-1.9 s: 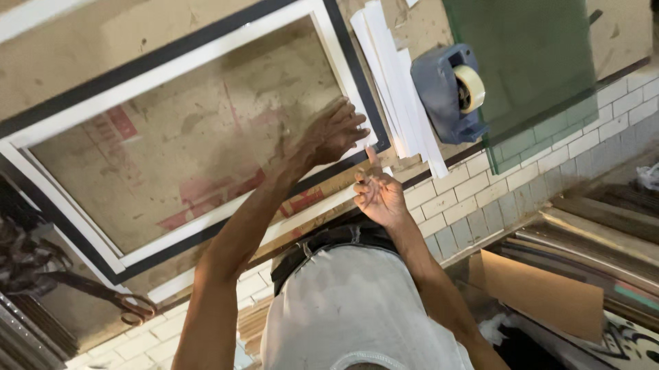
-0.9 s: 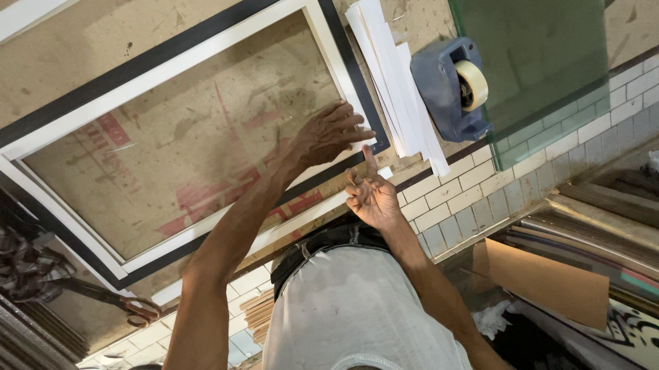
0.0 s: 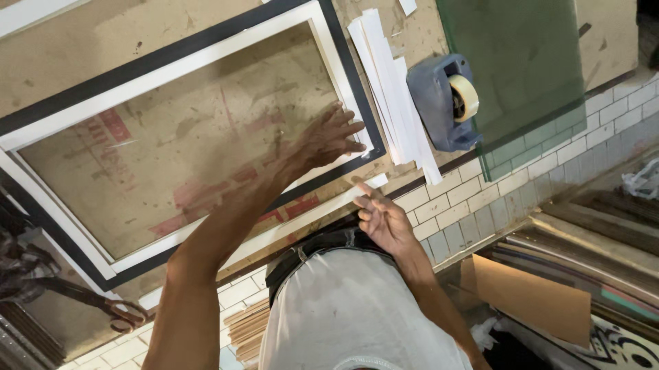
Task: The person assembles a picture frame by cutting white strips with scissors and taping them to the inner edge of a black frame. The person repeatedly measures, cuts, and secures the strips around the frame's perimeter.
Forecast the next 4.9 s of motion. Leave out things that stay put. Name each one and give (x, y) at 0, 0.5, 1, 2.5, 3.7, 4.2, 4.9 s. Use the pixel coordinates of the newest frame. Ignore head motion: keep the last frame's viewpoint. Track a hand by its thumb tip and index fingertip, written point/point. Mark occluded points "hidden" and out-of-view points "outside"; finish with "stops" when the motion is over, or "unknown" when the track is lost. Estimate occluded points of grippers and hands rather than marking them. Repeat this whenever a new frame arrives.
piece of clear tape: hidden hidden hidden (466, 127) (357, 73) outside outside
left hand: (352, 148)/(363, 151) (364, 148)/(363, 147) (373, 158)/(365, 140) (455, 155)/(460, 126) (354, 82)/(350, 77) (314, 56)/(296, 22) (329, 47)/(314, 19)
right hand: (379, 203)/(359, 182) (412, 202)/(400, 189) (461, 162)/(460, 152) (480, 151)/(474, 150) (363, 71)/(361, 62) (339, 47)/(336, 0) (359, 13)/outside

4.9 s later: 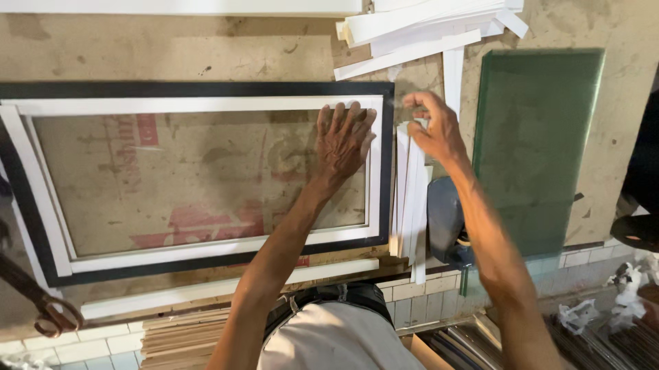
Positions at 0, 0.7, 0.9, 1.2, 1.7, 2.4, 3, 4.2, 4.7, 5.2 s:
piece of clear tape: (396, 102) (379, 94) (378, 94) hidden hidden hidden hidden hidden hidden hidden
piece of clear tape: hidden hidden hidden hidden hidden hidden hidden (301, 248) (146, 228) (118, 193)
left hand: (373, 136)/(371, 110) (373, 137)/(367, 108) (373, 135)/(371, 103) (373, 136)/(371, 98) (376, 132)/(377, 78) (382, 170)/(383, 140) (367, 261)/(377, 246) (309, 250)/(308, 240) (148, 236)/(148, 226) (116, 206)/(123, 192)
right hand: (410, 121)/(405, 98) (392, 102)/(382, 92) (388, 103)/(381, 91) (455, 115)/(460, 75) (500, 256)/(512, 239) (468, 256)/(463, 244) (459, 259)/(457, 251) (327, 271)/(311, 236) (143, 229)/(134, 214) (113, 193)/(115, 182)

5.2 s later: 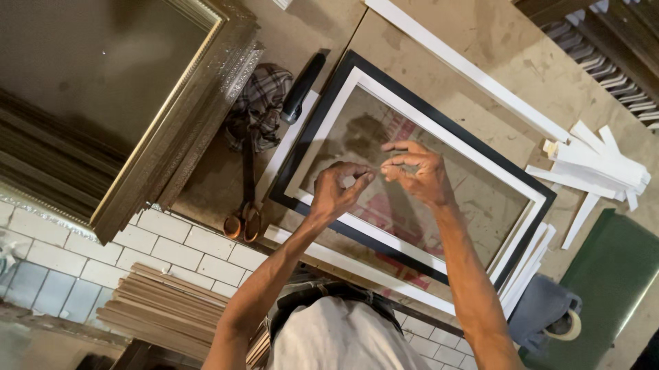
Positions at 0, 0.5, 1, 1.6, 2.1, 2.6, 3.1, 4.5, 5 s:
piece of clear tape: (378, 171) (371, 103) (377, 98) (363, 79) (365, 77) (365, 77) hidden hidden hidden
left hand: (370, 178)/(367, 170) (355, 114)/(354, 86) (369, 115)/(359, 87) (369, 115)/(359, 86) (371, 115)/(360, 87) (371, 118)/(361, 89) (370, 112)/(366, 88) (380, 151)/(381, 132) (401, 251)/(411, 243)
right hand: (385, 170)/(384, 163) (373, 132)/(384, 99) (381, 119)/(386, 92) (383, 83)/(375, 66) (382, 81)/(370, 74) (383, 79)/(371, 71) (420, 84)/(423, 50) (524, 349)/(517, 337) (508, 347)/(507, 343)

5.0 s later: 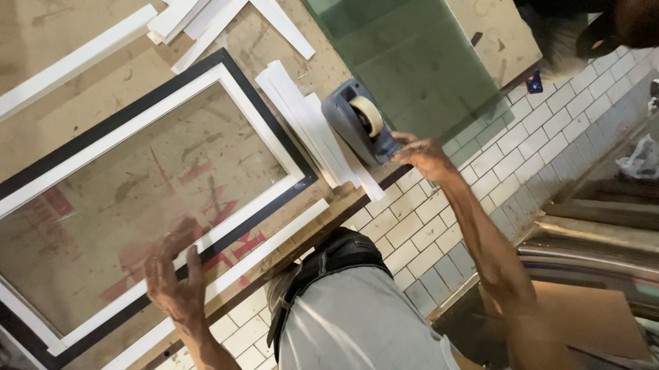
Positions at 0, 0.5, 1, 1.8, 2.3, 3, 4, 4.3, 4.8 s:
piece of clear tape: hidden (392, 155) (213, 239) (53, 337) (68, 324) (74, 326) (100, 311) hidden hidden
left hand: (191, 250)/(175, 242) (248, 232)/(242, 221) (214, 242)/(218, 232) (54, 346)/(20, 363) (75, 318)/(22, 343) (86, 334)/(86, 326) (102, 315)/(108, 307) (74, 353)/(68, 355) (90, 302)/(34, 297)
right hand: (398, 156)/(396, 154) (399, 165)/(399, 157) (236, 236)/(214, 234) (81, 303)/(57, 317) (95, 299)/(64, 317) (104, 298)/(62, 312) (94, 297)/(76, 321) (91, 293)/(76, 322) (106, 292)/(64, 301)

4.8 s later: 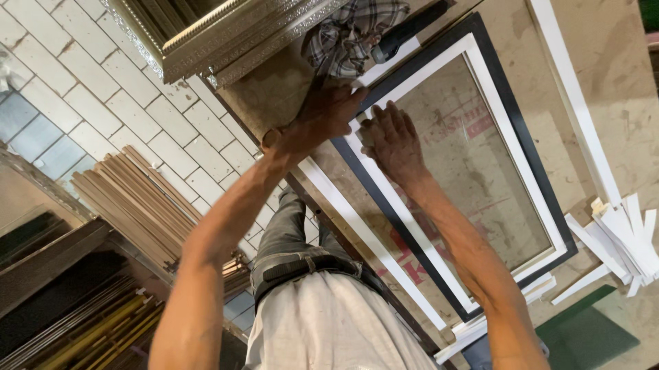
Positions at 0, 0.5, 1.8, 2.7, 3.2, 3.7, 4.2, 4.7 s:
black frame with glass and white strips: (455, 170) (455, 170) (437, 169) (446, 173) (459, 191) (467, 199) stops
left hand: (349, 128)/(365, 86) (349, 134)/(388, 83) (310, 136)/(302, 102) (304, 130)/(301, 99) (326, 138)/(327, 107) (350, 132)/(349, 102) (236, 44)/(206, 1) (79, 49)/outside
right hand: (364, 151)/(365, 120) (362, 150)/(369, 114) (437, 306)/(458, 308) (435, 300)/(444, 306) (441, 299)/(450, 305) (465, 268)/(482, 262) (320, 72)/(311, 19) outside

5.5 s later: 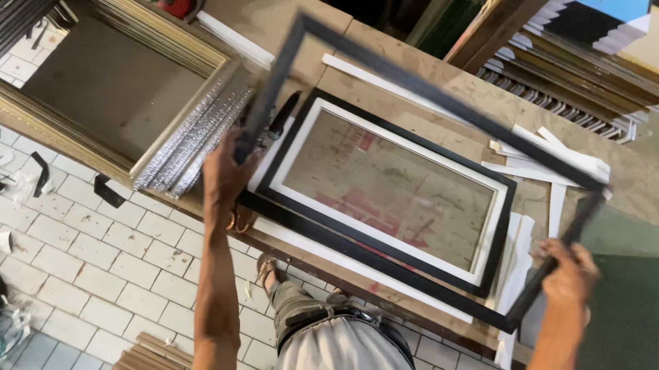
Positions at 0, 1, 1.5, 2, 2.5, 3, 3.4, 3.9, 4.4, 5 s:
gold picture frame with black back: (417, 170) (372, 183) (373, 185) (372, 186) (371, 186) (365, 183) stops
left hand: (261, 150)/(245, 129) (267, 185)/(255, 171) (277, 204)/(266, 178) (269, 214)/(257, 180) (266, 216)/(256, 177) (345, 257)/(349, 242) (396, 298)/(402, 289) (426, 301)/(433, 299) (420, 305)/(429, 301) (446, 311)/(452, 304)
right hand: (554, 244)/(562, 240) (465, 310)/(485, 292) (467, 307)/(487, 293) (460, 309)/(483, 304) (471, 312)/(493, 301) outside outside outside outside outside

